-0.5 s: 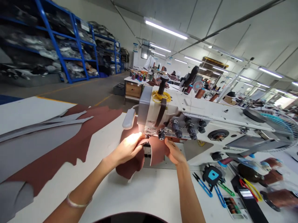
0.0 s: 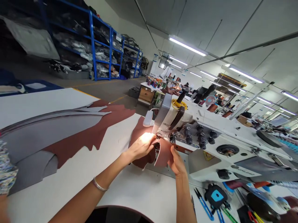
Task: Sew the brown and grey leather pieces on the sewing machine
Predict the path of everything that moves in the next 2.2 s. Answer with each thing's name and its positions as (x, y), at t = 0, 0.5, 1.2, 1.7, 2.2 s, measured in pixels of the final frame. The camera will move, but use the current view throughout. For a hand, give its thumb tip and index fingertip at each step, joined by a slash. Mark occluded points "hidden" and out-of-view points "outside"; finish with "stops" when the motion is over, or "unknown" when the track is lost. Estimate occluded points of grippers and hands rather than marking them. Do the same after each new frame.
left hand: (154, 142)/(156, 139) (153, 154)/(158, 152) (152, 148)/(156, 148) (152, 147)/(157, 146) (153, 146)/(155, 148)
right hand: (172, 146)/(167, 146) (164, 152)/(159, 150) (165, 150)/(162, 149) (166, 152)/(163, 151) (166, 151)/(164, 151)

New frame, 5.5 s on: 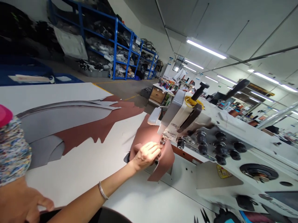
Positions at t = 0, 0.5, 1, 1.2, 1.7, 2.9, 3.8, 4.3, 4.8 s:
brown leather piece with grey backing: (154, 147) (155, 149) (154, 148) (154, 149) (155, 150) (153, 150) (156, 148) (155, 149) (160, 150)
small white sewing machine lamp: (154, 116) (154, 116) (154, 116) (154, 116) (154, 116) (154, 116) (154, 116) (154, 116) (156, 123)
left hand: (157, 150)/(162, 151) (154, 151)/(159, 152) (154, 149)/(158, 152) (154, 150)/(160, 152) (154, 150)/(159, 152) (152, 150)/(158, 152) (156, 152)/(160, 152) (154, 152)/(159, 152) (162, 153)/(168, 146)

